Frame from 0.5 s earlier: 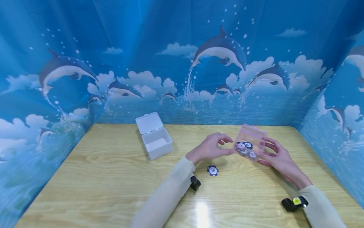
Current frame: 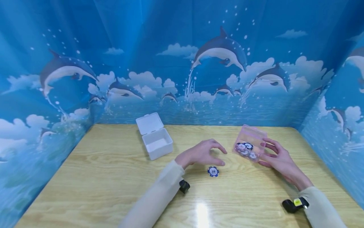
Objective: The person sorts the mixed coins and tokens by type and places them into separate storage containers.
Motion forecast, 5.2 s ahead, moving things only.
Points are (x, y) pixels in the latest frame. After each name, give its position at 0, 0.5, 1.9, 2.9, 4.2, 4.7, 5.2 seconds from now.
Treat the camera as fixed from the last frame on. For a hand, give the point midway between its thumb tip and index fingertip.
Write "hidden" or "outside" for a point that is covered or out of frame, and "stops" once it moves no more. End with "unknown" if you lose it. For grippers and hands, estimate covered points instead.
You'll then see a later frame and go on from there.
blue and white poker chip: (213, 172) (213, 172) (212, 170) (212, 166) (234, 143) (239, 141) (241, 141)
left hand: (226, 159) (217, 173) (214, 173) (213, 169) (236, 145) (242, 143) (244, 142)

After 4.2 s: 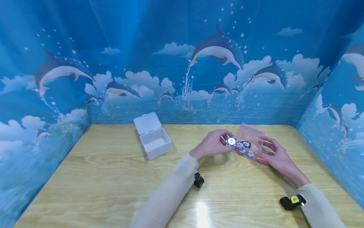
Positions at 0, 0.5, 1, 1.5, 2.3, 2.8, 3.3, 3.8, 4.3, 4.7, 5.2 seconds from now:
blue and white poker chip: (231, 141) (237, 140) (239, 140) (239, 144) hidden hidden hidden hidden hidden hidden hidden
pink translucent plastic box: (248, 143) (248, 143) (248, 143) (248, 143) (248, 143) (248, 143) (246, 145) (241, 146) stops
left hand: (234, 143) (239, 141) (241, 141) (241, 141) (222, 146) (209, 148) (191, 158) (189, 161) (190, 162) stops
right hand: (258, 145) (258, 144) (258, 144) (258, 144) (258, 144) (259, 144) (256, 146) (251, 147) stops

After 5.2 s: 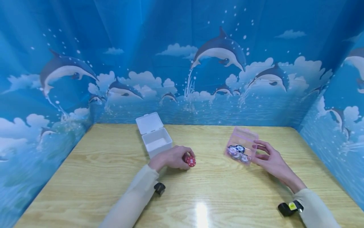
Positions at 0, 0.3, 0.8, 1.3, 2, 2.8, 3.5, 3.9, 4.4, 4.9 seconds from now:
red poker chip: (191, 161) (190, 161) (191, 160) (194, 157) (202, 152) (213, 147) (224, 145) (227, 143) (231, 144) (231, 144)
left hand: (192, 165) (192, 165) (193, 163) (195, 160) (204, 155) (215, 149) (225, 147) (229, 146) (233, 146) (233, 145)

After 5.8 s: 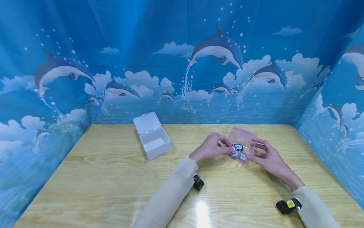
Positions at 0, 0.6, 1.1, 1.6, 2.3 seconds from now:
left hand: (232, 149) (231, 148) (213, 141) (192, 145) (170, 146)

